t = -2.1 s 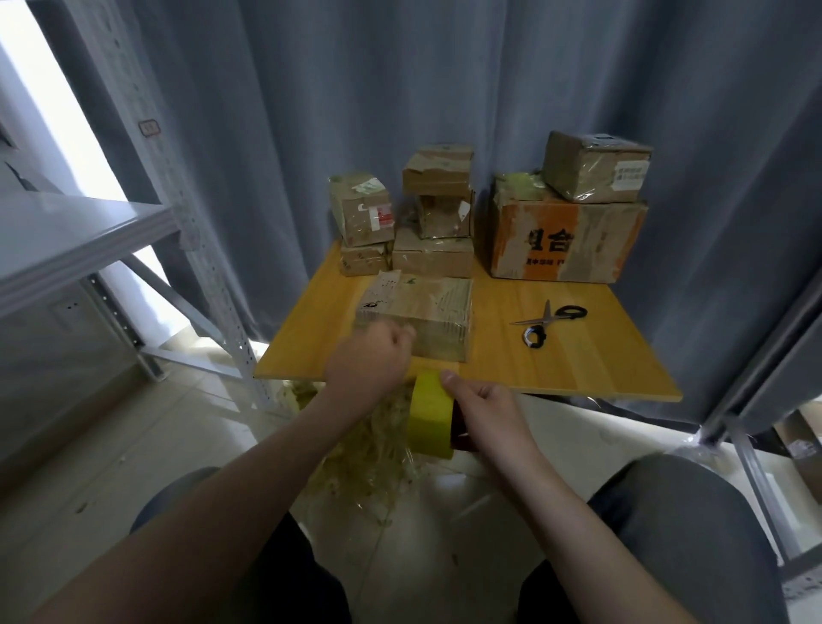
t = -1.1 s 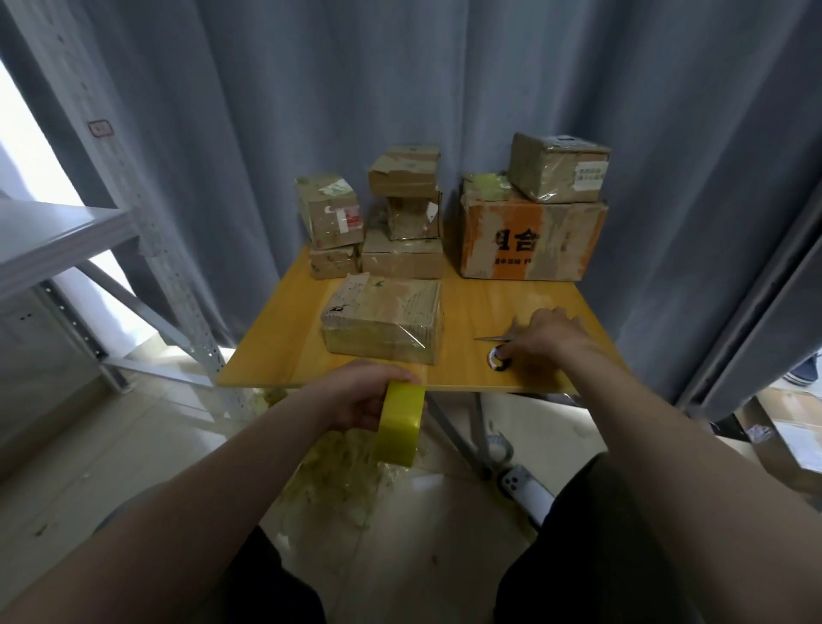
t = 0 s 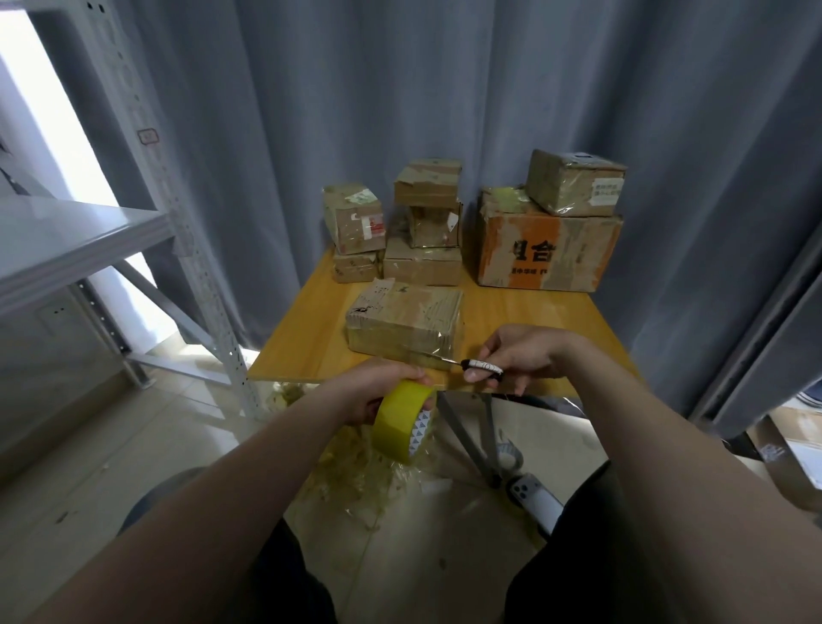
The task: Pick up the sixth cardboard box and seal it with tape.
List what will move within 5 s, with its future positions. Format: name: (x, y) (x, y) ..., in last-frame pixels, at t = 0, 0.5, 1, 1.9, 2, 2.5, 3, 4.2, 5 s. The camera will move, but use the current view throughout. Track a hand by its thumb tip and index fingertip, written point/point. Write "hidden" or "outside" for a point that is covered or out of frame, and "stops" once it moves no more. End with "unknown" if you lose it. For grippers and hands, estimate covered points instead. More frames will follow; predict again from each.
yellow tape roll: (403, 422) (395, 435) (419, 398) (388, 385) (388, 389) (393, 404) (406, 372) (400, 385) (392, 391)
black-handled scissors: (465, 365) (473, 383) (531, 336) (522, 339) stops
left hand: (423, 371)/(428, 385) (429, 398)/(429, 407) (445, 349)/(451, 363) (411, 336)/(418, 348) (409, 340)/(416, 352) (419, 356)/(421, 360) (437, 340)/(425, 327) (409, 340)/(418, 359) (401, 351)/(412, 356)
right hand: (464, 378)/(472, 382) (472, 399)/(476, 396) (510, 342)/(540, 350) (432, 332)/(425, 308) (435, 358)/(425, 308) (448, 343)/(439, 308) (415, 304)/(412, 309) (365, 281)/(367, 281) (366, 321)/(367, 299)

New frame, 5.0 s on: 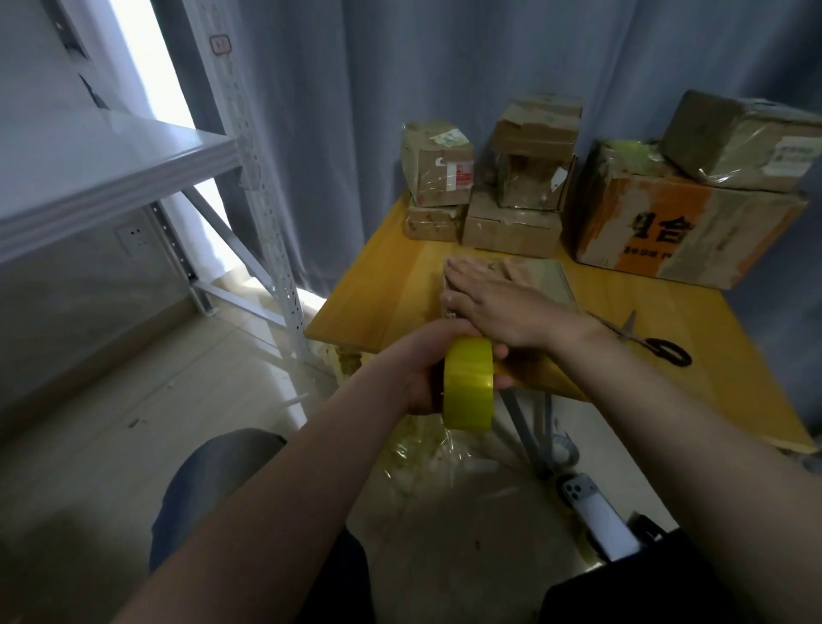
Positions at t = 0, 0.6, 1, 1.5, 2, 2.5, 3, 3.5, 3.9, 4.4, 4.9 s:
yellow tape roll: (467, 383) (472, 380) (472, 378) (523, 390) (514, 402) (511, 449) (517, 417) (511, 362) (509, 366) (476, 259) (437, 251)
flat taped cardboard box: (514, 302) (514, 302) (514, 302) (514, 302) (504, 309) (507, 315) (530, 306) (507, 291) (516, 293) (488, 300) (459, 301)
left hand: (485, 337)/(498, 346) (486, 333)/(484, 347) (488, 332)/(493, 344) (501, 326)/(509, 372) (472, 400)/(478, 316) (477, 384)/(467, 307) (494, 356)/(483, 253) (470, 311)/(476, 259) (470, 310)/(503, 293) (431, 250)/(448, 256) (478, 337)/(394, 249)
right hand: (446, 293)/(446, 265) (429, 247)/(447, 272) (475, 186)/(466, 225) (515, 351)/(522, 376) (525, 361)/(517, 386) (516, 393)/(509, 428) (532, 359)/(526, 408) (537, 314)/(544, 367) (538, 316)/(525, 372) (483, 269)/(482, 270) (448, 236)/(445, 258)

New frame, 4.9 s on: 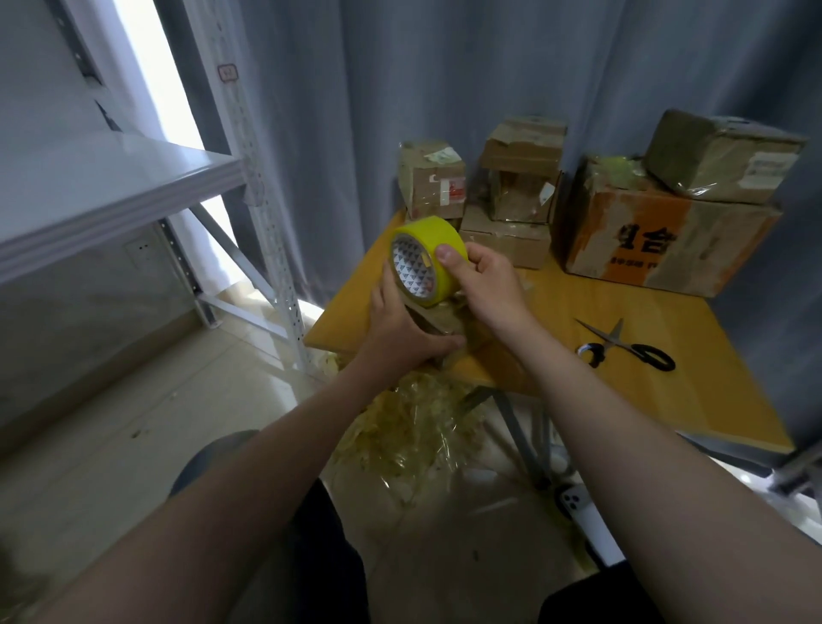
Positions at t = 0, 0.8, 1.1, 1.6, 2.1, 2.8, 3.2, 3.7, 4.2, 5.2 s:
yellow tape roll: (428, 261) (498, 382) (496, 391) (493, 394) (491, 392) (520, 368) (465, 253) (508, 378) (498, 388) (488, 385)
flat taped cardboard box: (450, 309) (481, 299) (485, 303) (490, 307) (489, 306) (501, 316) (466, 319) (484, 296) stops
left hand: (468, 343)/(388, 260) (467, 346)/(416, 262) (466, 351)/(429, 266) (467, 342)/(473, 306) (463, 343)/(481, 310) (466, 380)/(467, 295) (469, 324)/(445, 291) (472, 321)/(445, 285) (464, 316)/(463, 272) (468, 323)/(440, 258)
right hand: (437, 247)/(435, 268) (498, 325)/(502, 362) (494, 336)/(493, 370) (486, 341)/(487, 370) (486, 344)/(488, 369) (534, 331)/(521, 344) (474, 204)/(463, 237) (504, 309)/(506, 360) (495, 331)/(491, 366) (500, 343)/(486, 367)

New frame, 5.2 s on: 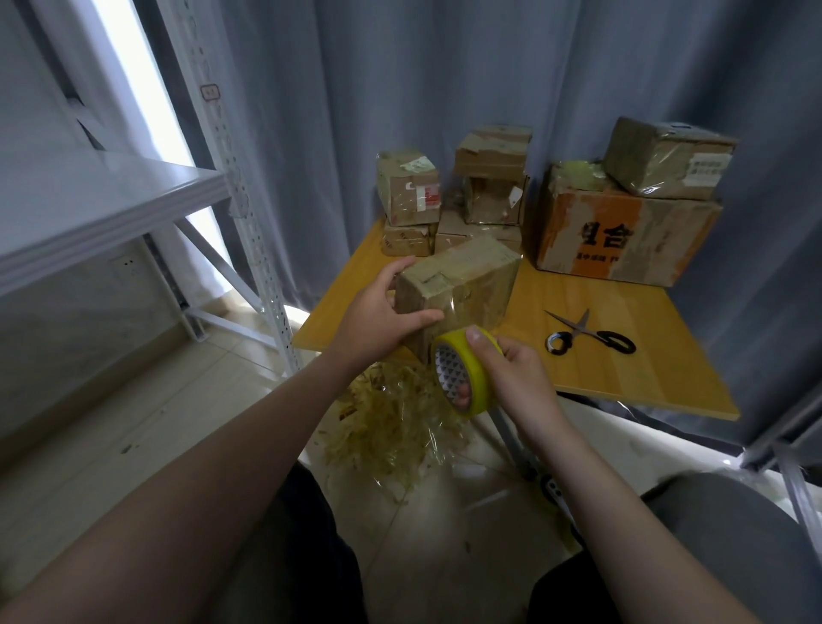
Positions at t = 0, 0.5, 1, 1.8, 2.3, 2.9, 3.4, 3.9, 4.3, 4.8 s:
yellow tape roll: (464, 371) (456, 309) (410, 270) (456, 346) (455, 385) (439, 385) (428, 374) (431, 373) (434, 374) (439, 370)
flat taped cardboard box: (457, 292) (451, 288) (429, 306) (449, 294) (464, 303) (479, 312) (485, 303) stops
left hand: (444, 315)/(416, 258) (409, 280)/(403, 280) (435, 343)/(374, 263) (437, 337)/(408, 257) (437, 341)/(431, 271) (433, 328)/(464, 300) (437, 307)/(468, 283) (447, 337)/(444, 356) (450, 338)/(460, 349) (454, 335)/(462, 349)
right hand: (472, 331)/(461, 354) (464, 308)/(460, 303) (411, 238)/(410, 264) (452, 305)/(457, 337) (445, 345)/(448, 376) (429, 351)/(418, 382) (432, 341)/(422, 368) (433, 343)/(424, 361) (574, 321)/(601, 333) (548, 342)/(599, 352)

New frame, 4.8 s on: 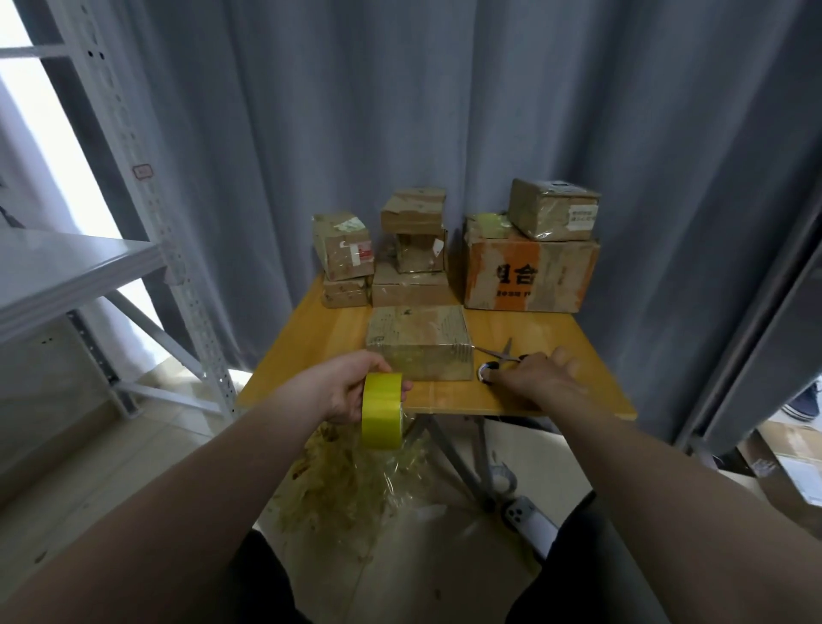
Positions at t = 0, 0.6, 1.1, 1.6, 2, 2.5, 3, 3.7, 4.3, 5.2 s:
yellow tape roll: (381, 410) (380, 419) (381, 419) (379, 429) (380, 431) (369, 450) (368, 424) (320, 377) (328, 377) (343, 364)
black-handled scissors: (505, 360) (464, 316) (424, 334) (453, 390) (431, 381) (441, 394) (534, 336) (511, 358) stops
flat taped cardboard box: (420, 341) (420, 341) (420, 341) (420, 341) (420, 341) (420, 341) (420, 341) (403, 342) (403, 346) (433, 349)
left hand: (392, 376)/(401, 388) (387, 382)/(398, 395) (392, 381)/(395, 391) (392, 388)/(396, 400) (396, 394)/(401, 410) (396, 418)/(391, 420) (397, 382)/(394, 390) (328, 332)/(332, 352) (325, 331)/(332, 351) (338, 315)/(344, 317)
right hand: (477, 372)/(522, 376) (466, 324)/(485, 340) (424, 336)/(434, 346) (454, 405)/(465, 405) (438, 391)/(437, 389) (445, 416)/(443, 395) (507, 335)/(528, 353) (368, 353)/(362, 328) (391, 380)/(368, 344) (410, 362)/(436, 330)

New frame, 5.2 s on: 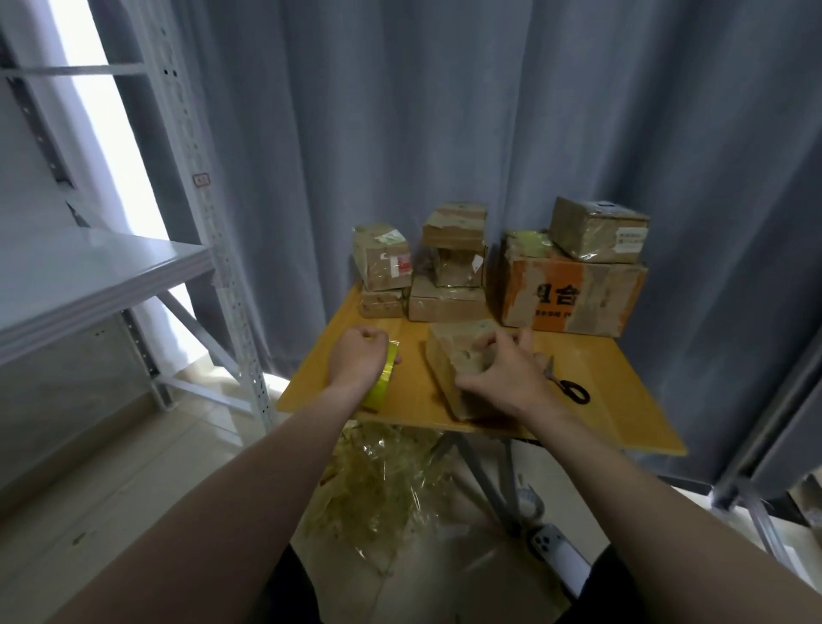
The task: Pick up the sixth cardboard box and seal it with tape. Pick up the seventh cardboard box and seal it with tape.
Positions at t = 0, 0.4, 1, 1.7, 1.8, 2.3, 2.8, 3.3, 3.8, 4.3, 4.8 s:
yellow tape roll: (381, 376) (383, 348) (393, 351) (466, 335) (488, 330) (508, 314) (486, 336) (388, 385) (387, 392) (416, 422) (403, 441)
flat taped cardboard box: (475, 368) (393, 215) (376, 224) (384, 221) stops
cardboard box with white labels: (598, 230) (598, 230) (598, 230) (598, 230) (595, 231) (594, 233) (525, 245) (438, 350) (420, 359) stops
left hand: (380, 327)/(385, 330) (391, 319)/(397, 327) (401, 314)/(394, 315) (472, 305)/(476, 308) (495, 295)/(495, 295) (508, 296)/(511, 297) (487, 306)/(488, 308) (417, 335)/(423, 358) (395, 352)/(403, 344) (425, 373)/(432, 378) (419, 394)/(422, 402)
right hand: (450, 379)/(477, 348) (380, 227)/(401, 212) (351, 216)/(372, 214) (536, 230)/(544, 208) (560, 238)/(577, 208) (575, 232)/(604, 213) (584, 233)/(561, 256) (492, 323)/(482, 372) (403, 336)/(403, 348) (427, 316)/(425, 322) (397, 278)/(397, 284)

